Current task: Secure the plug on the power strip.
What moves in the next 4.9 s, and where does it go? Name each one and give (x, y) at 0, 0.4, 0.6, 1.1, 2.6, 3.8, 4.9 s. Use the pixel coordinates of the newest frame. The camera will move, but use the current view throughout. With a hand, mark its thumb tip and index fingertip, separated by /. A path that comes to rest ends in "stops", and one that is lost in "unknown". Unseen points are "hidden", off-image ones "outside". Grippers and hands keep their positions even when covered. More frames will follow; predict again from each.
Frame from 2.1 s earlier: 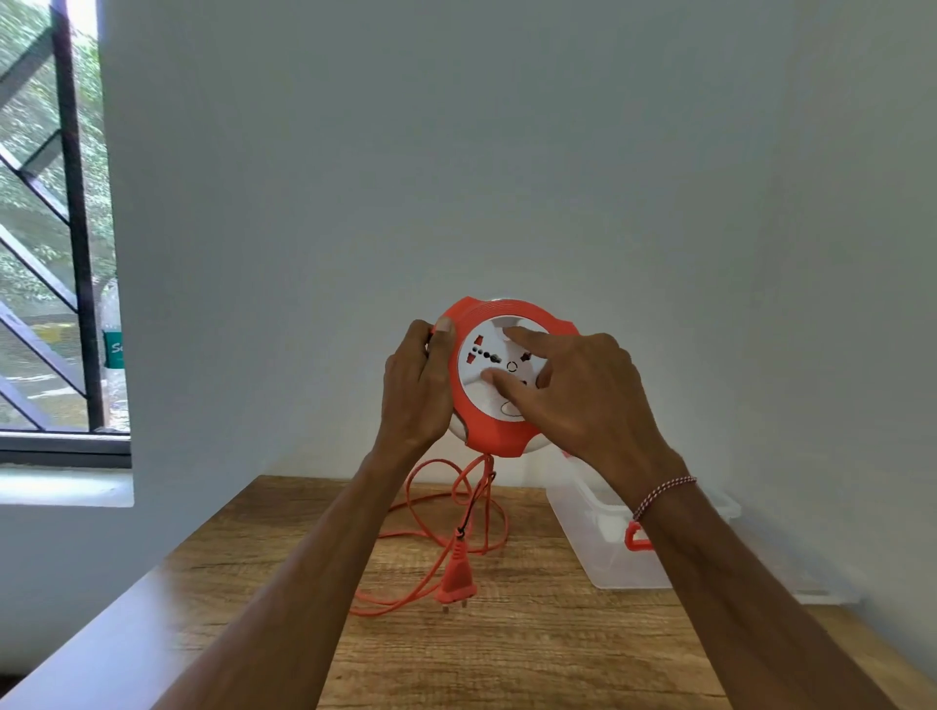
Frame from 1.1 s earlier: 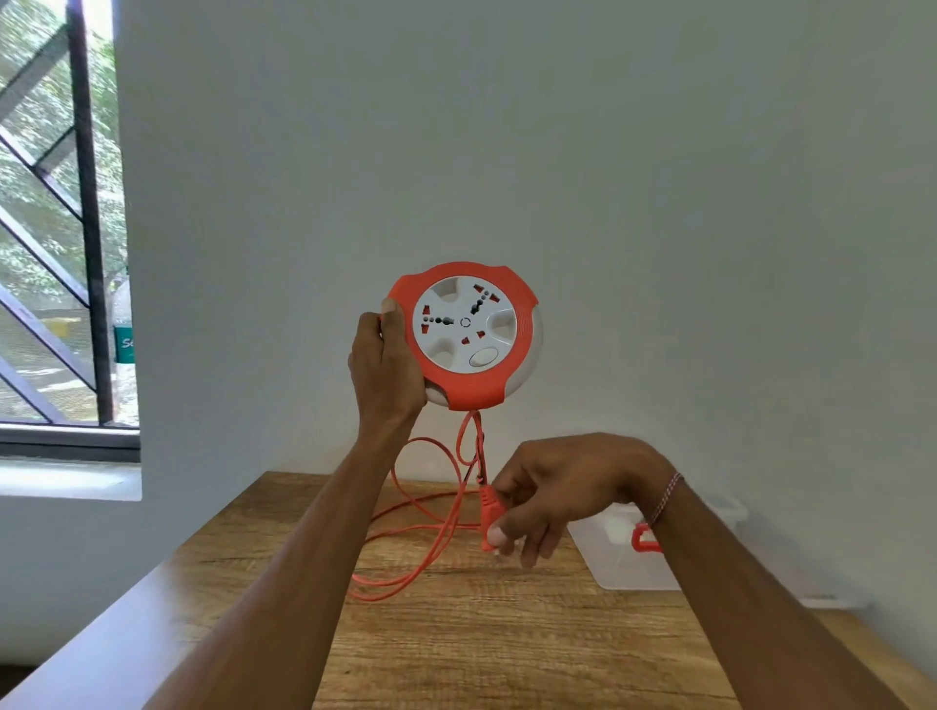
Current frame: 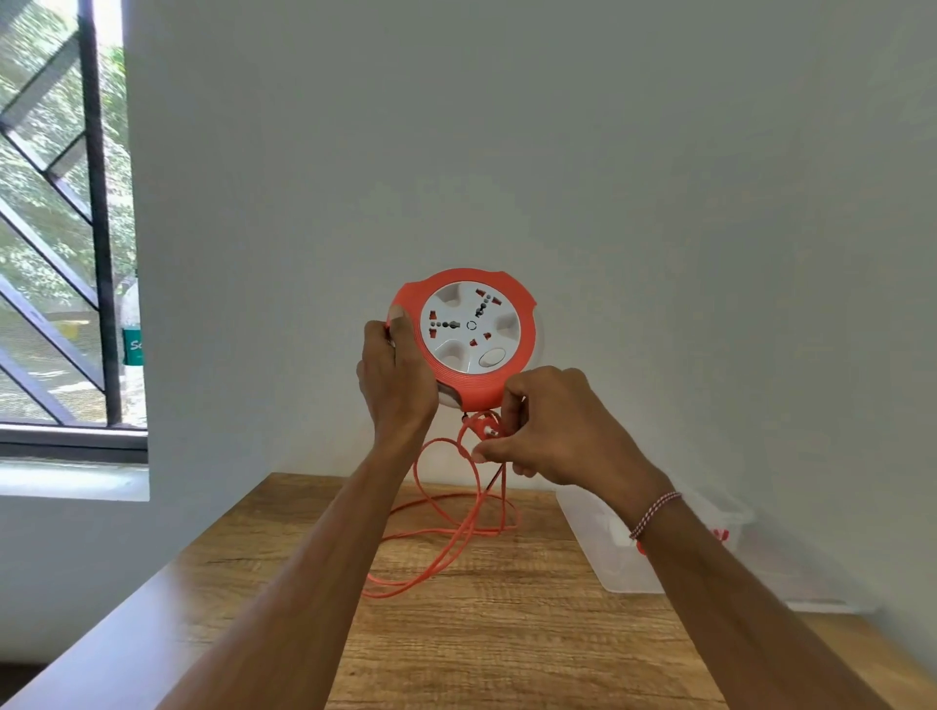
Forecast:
red and white round power strip reel: (467, 337) (459, 336) (449, 334) (461, 333) (470, 336) (523, 373) (522, 369)
left hand: (394, 308)/(409, 324) (385, 312)/(402, 327) (375, 311)/(390, 324) (382, 309)/(401, 321) (390, 304)/(411, 322) (459, 317)/(468, 340) (456, 316)/(467, 337)
right hand: (472, 452)/(501, 428) (457, 435)/(464, 420) (467, 431)/(455, 418) (473, 433)/(505, 418) (522, 498)/(513, 489) (538, 416)/(496, 380) (537, 425)/(496, 372)

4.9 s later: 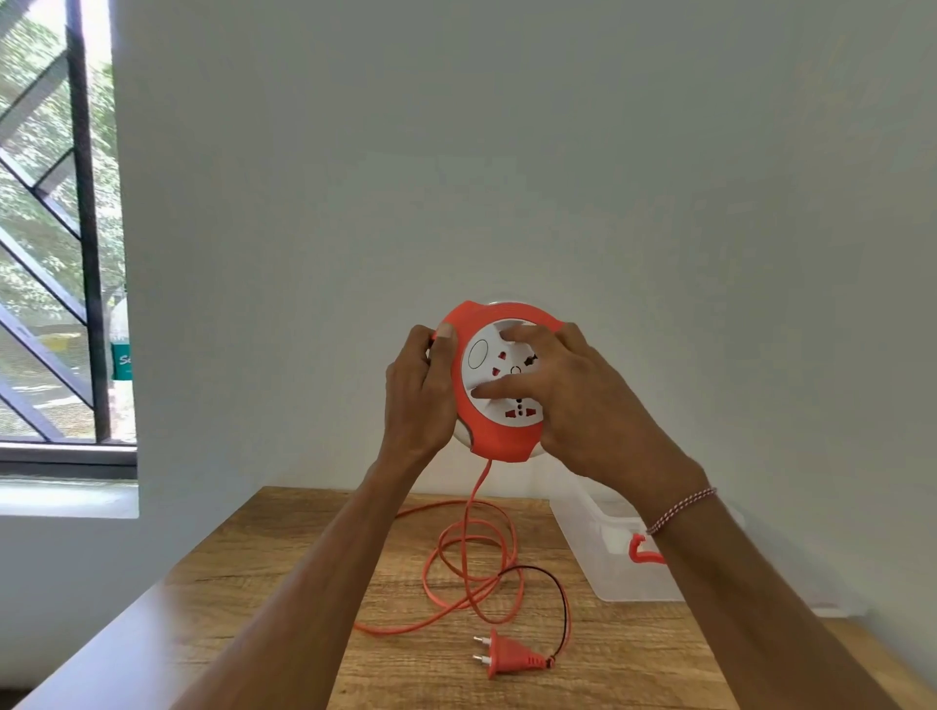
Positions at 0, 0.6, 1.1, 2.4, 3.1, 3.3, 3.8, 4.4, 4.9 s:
right hand: (525, 436)/(484, 384) (486, 396)/(513, 331) (520, 425)/(482, 380) (509, 417)/(488, 356) (523, 403)/(497, 380) (518, 436)/(487, 389) (478, 382)/(520, 324) (521, 433)/(486, 376) (478, 389)/(518, 335)

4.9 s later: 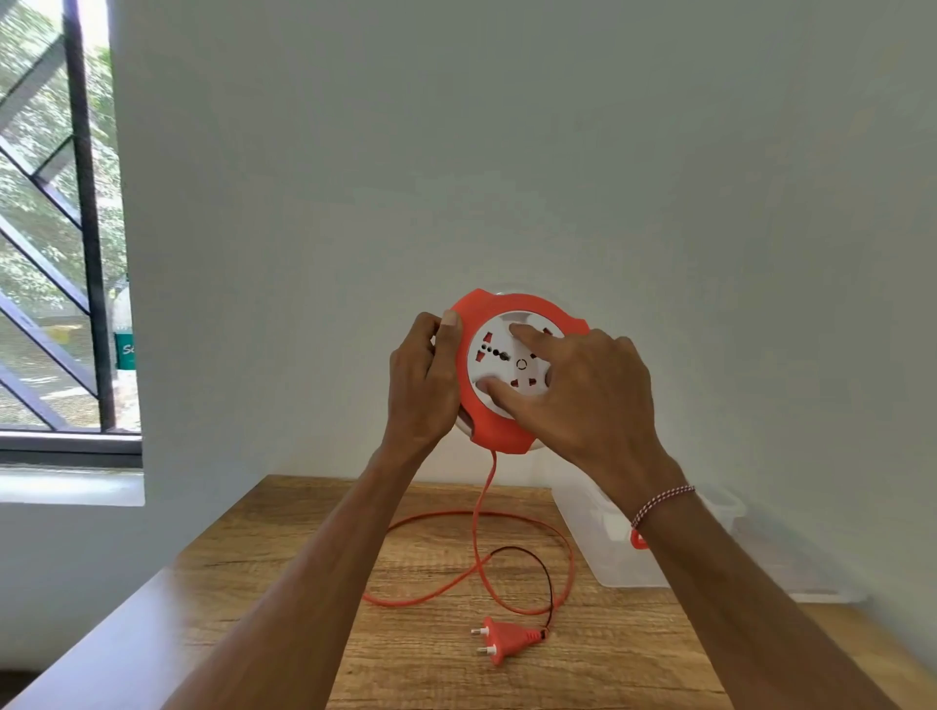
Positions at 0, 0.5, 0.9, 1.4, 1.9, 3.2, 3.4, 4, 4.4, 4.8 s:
right hand: (482, 376)/(522, 323) (522, 416)/(489, 368) (503, 400)/(502, 332) (509, 364)/(521, 329) (509, 403)/(497, 338) (508, 399)/(500, 332) (486, 383)/(519, 321) (523, 415)/(485, 360) (507, 399)/(506, 334) (493, 394)/(511, 329)

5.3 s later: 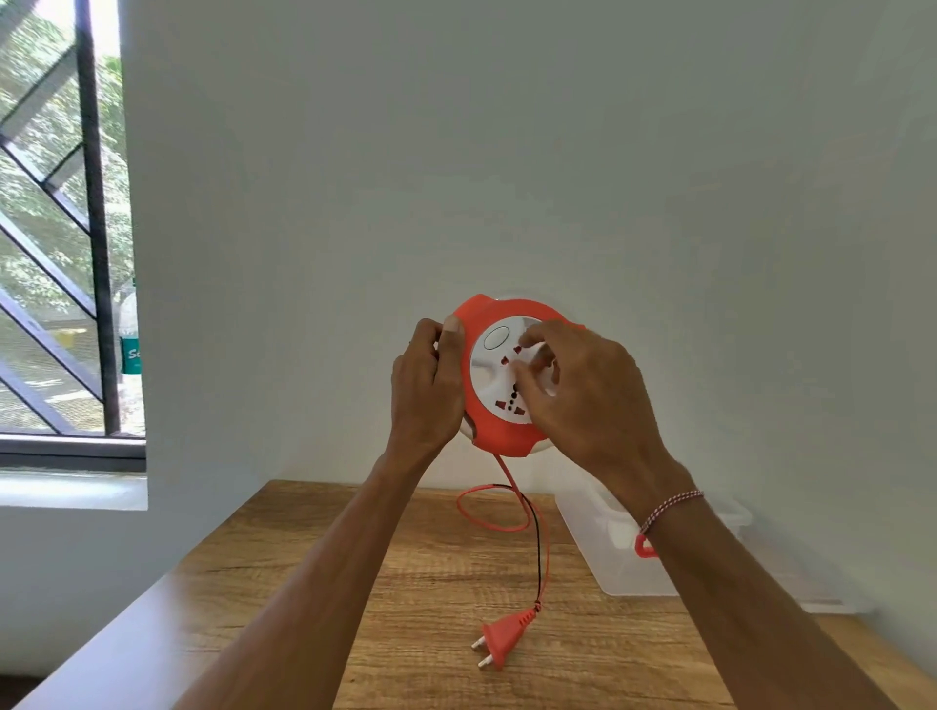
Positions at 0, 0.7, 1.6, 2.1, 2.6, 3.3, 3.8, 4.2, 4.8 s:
red and white round power strip reel: (514, 375) (522, 379) (518, 379) (526, 380) (518, 375) (534, 383) (518, 379) stops
left hand: (452, 320)/(455, 347) (461, 325)/(466, 348) (458, 324)/(467, 341) (463, 322)/(468, 347) (457, 321)/(464, 340) (473, 326)/(477, 351) (458, 324)/(465, 347) stops
right hand: (511, 371)/(523, 338) (512, 406)/(509, 341) (512, 426)/(496, 359) (489, 372)/(538, 331) (528, 424)/(491, 365) (509, 353)/(550, 341) (536, 400)/(511, 375) (526, 430)/(516, 404) (535, 453)/(509, 408)

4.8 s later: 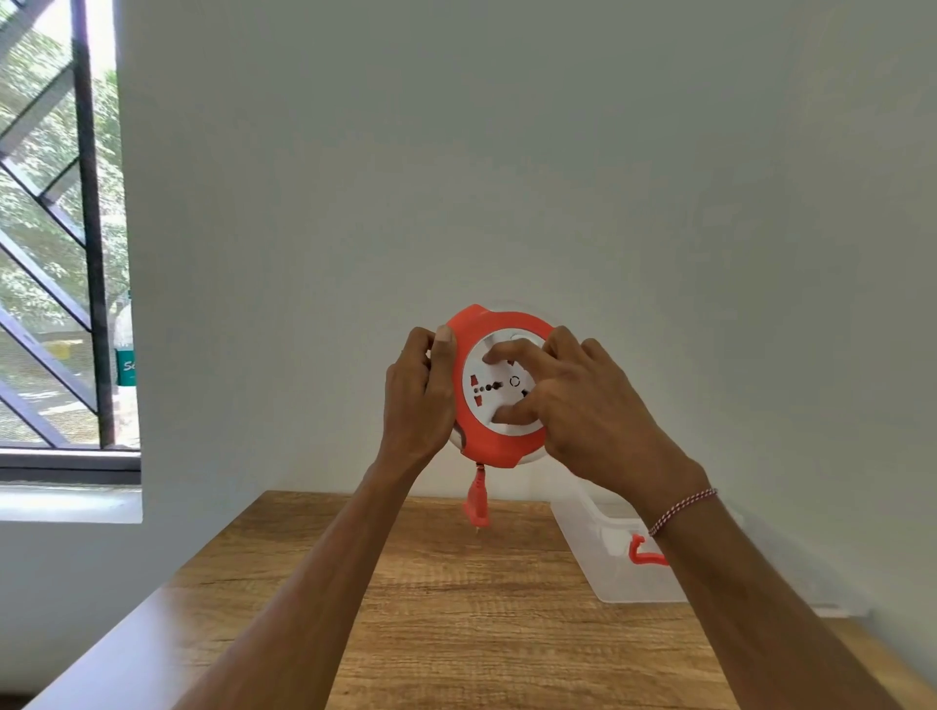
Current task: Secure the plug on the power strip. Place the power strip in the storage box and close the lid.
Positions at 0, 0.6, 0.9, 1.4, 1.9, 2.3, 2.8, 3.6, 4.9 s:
red and white round power strip reel: (507, 385) (500, 383) (504, 389) (513, 414) (531, 427) (577, 431) (704, 403) (629, 398) (503, 591)
clear plastic storage box with red latches: (634, 539) (634, 539) (634, 539) (634, 539) (634, 539) (634, 539) (634, 539) (557, 603) (531, 633)
left hand: (446, 330)/(458, 349) (442, 331)/(450, 344) (446, 334)/(455, 351) (465, 346)/(467, 370) (474, 361)/(478, 386) (489, 374)/(505, 402) (588, 403)/(560, 440) (486, 509)/(504, 508) (451, 504)/(456, 521)
right hand: (527, 461)/(500, 417) (499, 435)/(483, 409) (522, 451)/(492, 409) (527, 471)/(498, 421) (546, 454)/(516, 422) (613, 421)/(610, 417) (713, 384)/(719, 383) (642, 376)/(646, 374) (503, 555)/(517, 562)

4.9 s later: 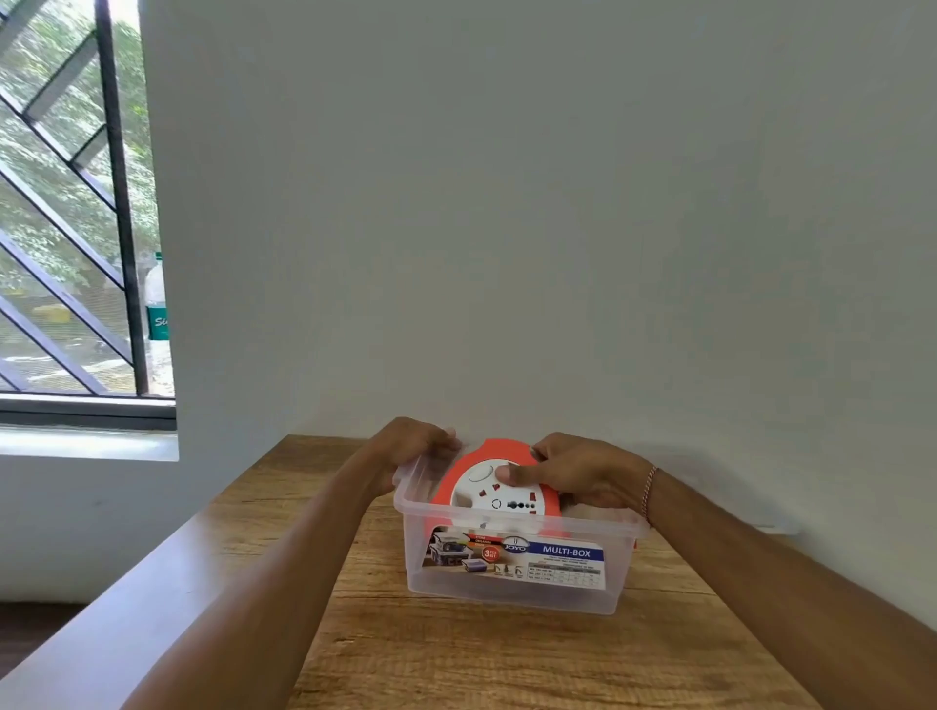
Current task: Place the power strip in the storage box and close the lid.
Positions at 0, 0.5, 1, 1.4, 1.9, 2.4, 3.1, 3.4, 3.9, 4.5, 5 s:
clear plastic box lid: (717, 499) (717, 499) (702, 491) (710, 479) (638, 333) (542, 373) (523, 470) (527, 489) (526, 475) (531, 478) (534, 482)
left hand: (453, 438)/(457, 453) (447, 436)/(454, 448) (511, 414)/(500, 408) (521, 419)/(509, 413) (534, 374)/(485, 342) (443, 307)/(441, 342) (434, 419)/(434, 439) (442, 434)/(441, 454) (433, 440)/(430, 451) (447, 436)/(429, 476) (443, 466)/(421, 444)
right hand: (496, 474)/(508, 484) (620, 448)/(616, 445) (690, 524)/(696, 502) (712, 507)/(686, 483) (658, 335)/(668, 331) (606, 315)/(633, 318) (609, 437)/(599, 438) (627, 464)/(628, 471) (615, 458)/(606, 471) (593, 451)/(605, 483) (598, 471)/(596, 456)

